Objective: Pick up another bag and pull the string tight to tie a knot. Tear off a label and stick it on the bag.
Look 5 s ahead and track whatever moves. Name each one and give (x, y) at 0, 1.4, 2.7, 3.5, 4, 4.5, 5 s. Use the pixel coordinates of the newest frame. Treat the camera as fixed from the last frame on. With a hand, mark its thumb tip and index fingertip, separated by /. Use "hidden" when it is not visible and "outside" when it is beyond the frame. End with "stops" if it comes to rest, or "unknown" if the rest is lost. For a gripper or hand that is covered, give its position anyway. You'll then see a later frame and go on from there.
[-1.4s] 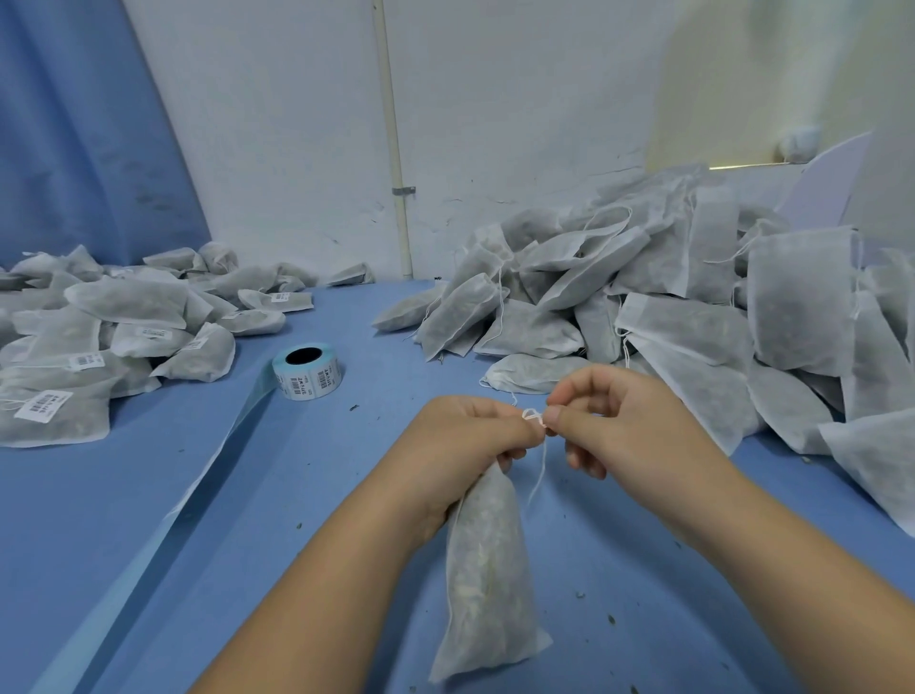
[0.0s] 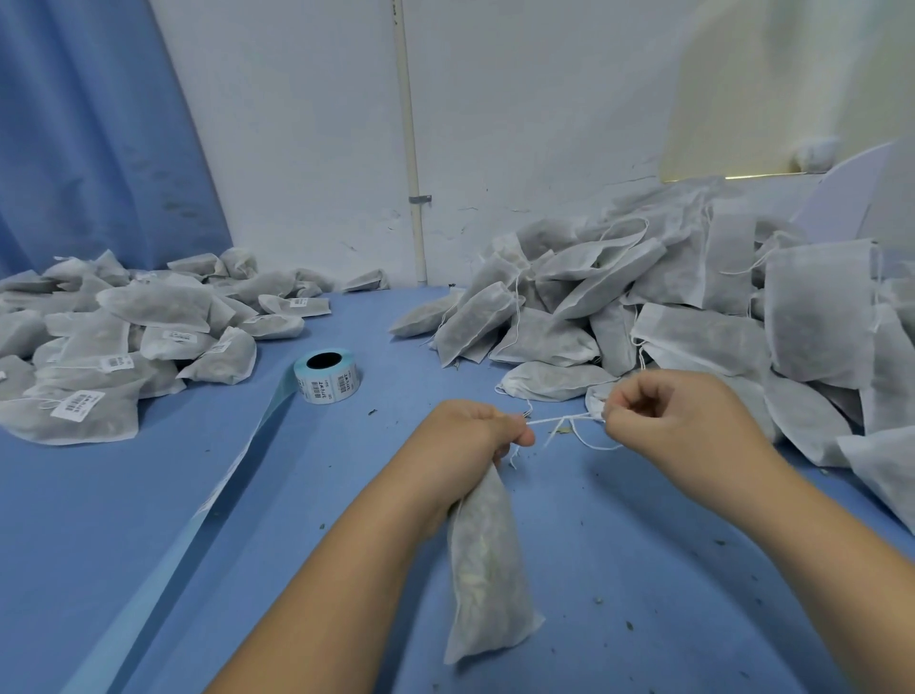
white drawstring sachet: (489, 572) (496, 434) (68, 529) (141, 541) (152, 473) (182, 455) (188, 457)
blue backing strip of label roll: (200, 515) (200, 515) (194, 539) (188, 529) (197, 531) (203, 559) (206, 561)
white barcode label: hidden hidden (202, 502) (209, 483) (213, 471) (223, 471) (228, 471)
left hand: (525, 416)/(537, 450) (518, 397)/(534, 419) (47, 513)/(14, 448) (175, 490)/(191, 501) (175, 494)/(178, 498) (195, 495)/(213, 498) (195, 500)/(212, 502)
right hand: (605, 421)/(607, 433) (538, 449)/(519, 442) (231, 512)/(213, 499) (212, 482)/(205, 467) (220, 493)/(206, 499) (195, 487)/(220, 506) (221, 486)/(220, 502)

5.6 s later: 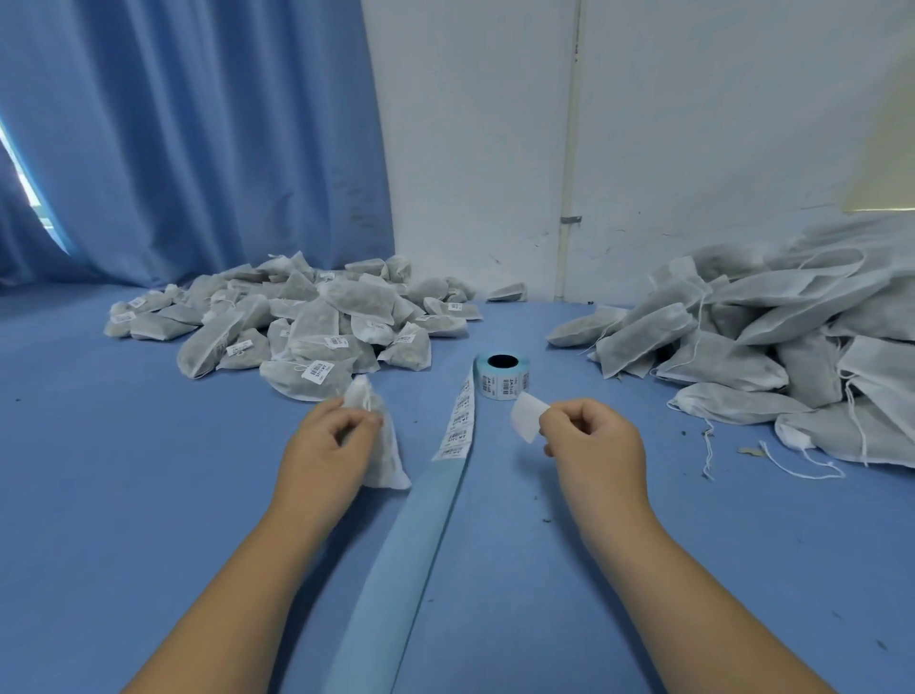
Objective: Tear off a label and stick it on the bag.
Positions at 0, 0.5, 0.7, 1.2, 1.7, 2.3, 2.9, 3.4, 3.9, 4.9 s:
white drawstring sachet: (377, 441) (536, 384) (649, 437) (679, 473) (670, 458) (672, 470) (682, 481) (683, 476) (616, 440) hidden
white barcode label: (528, 416) (643, 406) (736, 422) (711, 435) (676, 442) (660, 442) (674, 453) (674, 447) (607, 418) hidden
left hand: (371, 417)/(387, 427) (524, 375)/(549, 361) (634, 420)/(651, 401) (670, 460)/(685, 421) (697, 463)/(693, 419) (651, 437)/(659, 402) (656, 420)/(650, 410) (672, 434)/(661, 408) (588, 381)/(595, 368) (391, 348)/(400, 346)
right hand: (549, 418)/(539, 422) (666, 407)/(661, 411) (764, 425)/(756, 428) (736, 439)/(736, 448) (690, 449)/(675, 450) (689, 444)/(677, 443) (671, 458)/(683, 434) (693, 429)/(694, 434) (611, 433)/(602, 429) (432, 325)/(427, 328)

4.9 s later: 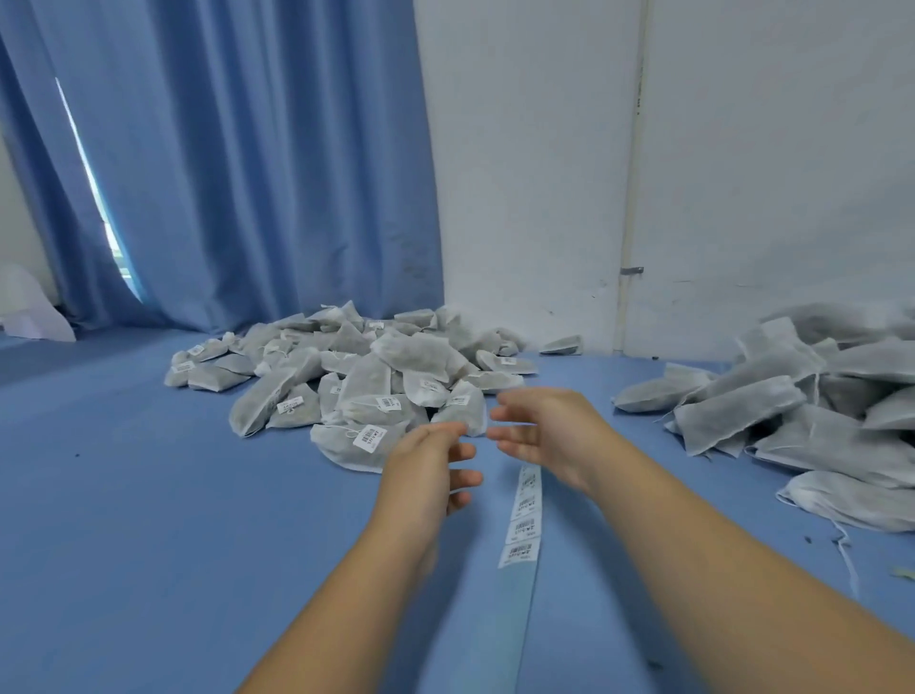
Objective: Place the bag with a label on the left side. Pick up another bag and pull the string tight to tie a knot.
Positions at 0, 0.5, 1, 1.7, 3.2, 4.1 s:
white drawstring sachet: (872, 359) (872, 359) (872, 359) (895, 359) outside outside
left hand: (457, 429)/(468, 426) (728, 455)/(740, 460) (752, 512)/(786, 507) (754, 522)/(787, 513) outside outside
right hand: (499, 399)/(493, 401) (783, 526)/(760, 522) (821, 541)/(808, 516) outside outside outside

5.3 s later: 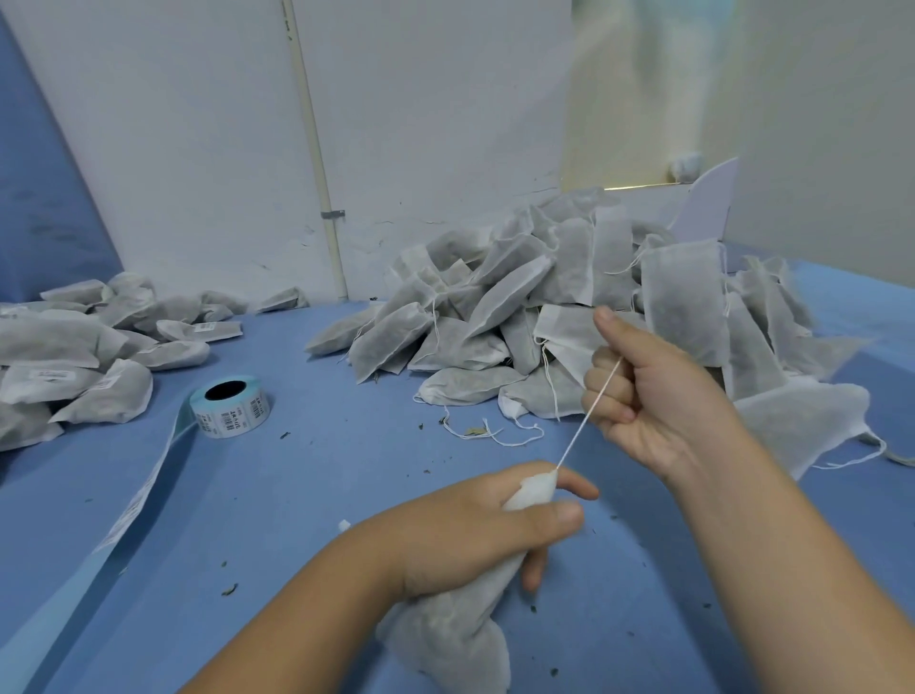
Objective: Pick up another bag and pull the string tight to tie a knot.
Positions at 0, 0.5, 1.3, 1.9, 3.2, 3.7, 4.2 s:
white drawstring sachet: (465, 601) (431, 611) (418, 592) (430, 558) (423, 580) (429, 590) (424, 602)
left hand: (590, 513)/(605, 500) (503, 483)/(556, 498) (499, 410)/(495, 444) (427, 387)/(458, 368) (459, 404)/(458, 435) (462, 410)/(461, 442) (473, 422)/(475, 453)
right hand: (590, 313)/(634, 345) (539, 343)/(590, 373) (519, 346)/(569, 395) (461, 410)/(483, 429) (484, 385)/(477, 383) (468, 416)/(472, 431) (487, 438)/(480, 451)

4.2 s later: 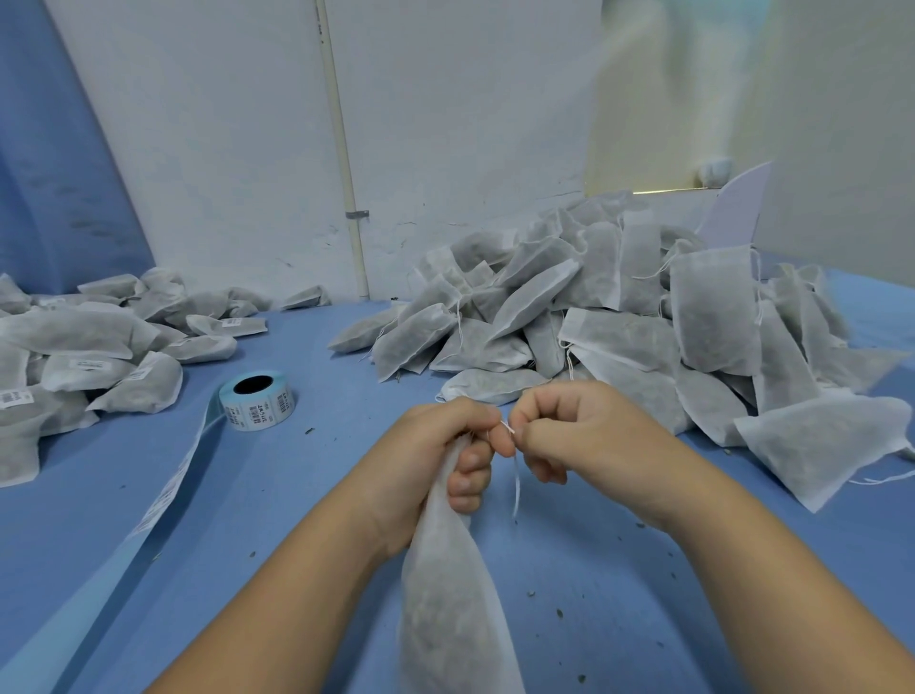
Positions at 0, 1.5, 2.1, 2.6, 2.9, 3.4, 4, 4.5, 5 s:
left hand: (503, 423)/(506, 455) (505, 404)/(503, 439) (508, 413)/(502, 460) (510, 423)/(509, 459) (509, 446)/(501, 462) (521, 444)/(512, 466) (526, 441)/(519, 455) (506, 429)/(503, 451) (501, 421)/(513, 454)
right hand: (517, 440)/(510, 453) (497, 403)/(492, 413) (509, 438)/(492, 435) (511, 433)/(504, 449) (516, 431)/(511, 445) (513, 428)/(504, 441) (505, 419)/(507, 421) (506, 424)/(506, 441) (516, 429)/(523, 446)

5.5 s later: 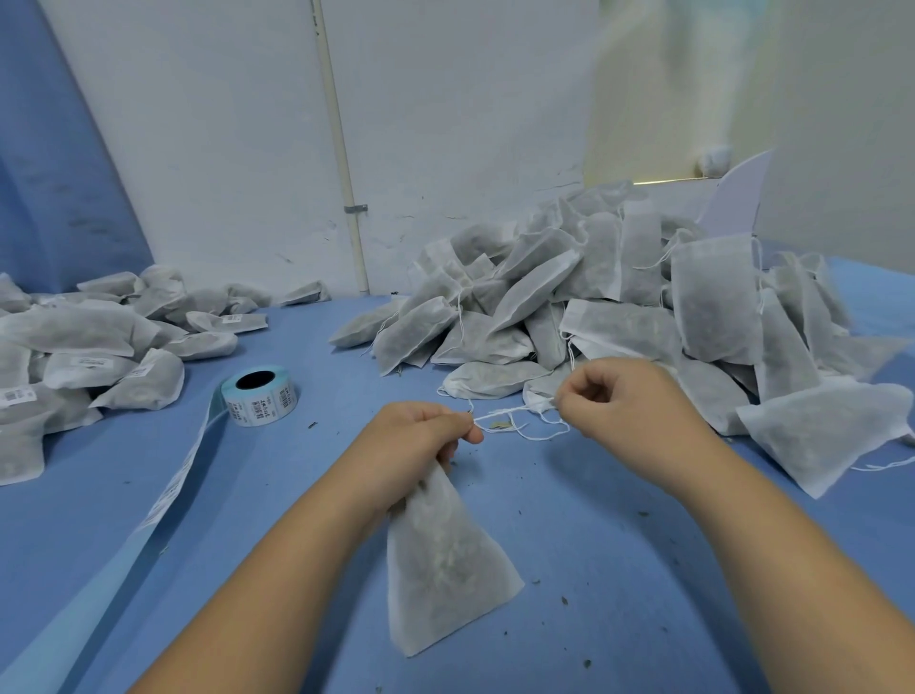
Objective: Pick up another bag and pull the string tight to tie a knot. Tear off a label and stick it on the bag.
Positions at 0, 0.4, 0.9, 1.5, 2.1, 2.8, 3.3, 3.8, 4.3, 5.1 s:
white drawstring sachet: (445, 565) (453, 543) (463, 466) (443, 403) (231, 425) (17, 527) (94, 515) (90, 525) (94, 489) (122, 467)
blue backing strip of label roll: (146, 527) (146, 527) (146, 527) (146, 527) (146, 527) (99, 568) (127, 530) (107, 555) (102, 573) (116, 587)
left hand: (478, 419)/(483, 444) (464, 483)/(475, 486) (447, 411)/(468, 417) (450, 385)/(470, 393) (235, 435)/(248, 412) outside (80, 506)/(93, 509) (96, 502)/(122, 517) (113, 511)/(114, 509) (134, 505)/(155, 497)
right hand: (559, 401)/(561, 418) (574, 377)/(574, 392) (487, 434)/(492, 443) (479, 432)/(454, 411) (317, 487)/(266, 456) (152, 513)/(161, 498) (185, 476)/(180, 460) (171, 503)/(146, 495) (137, 508)/(137, 484) (150, 490)/(163, 503)

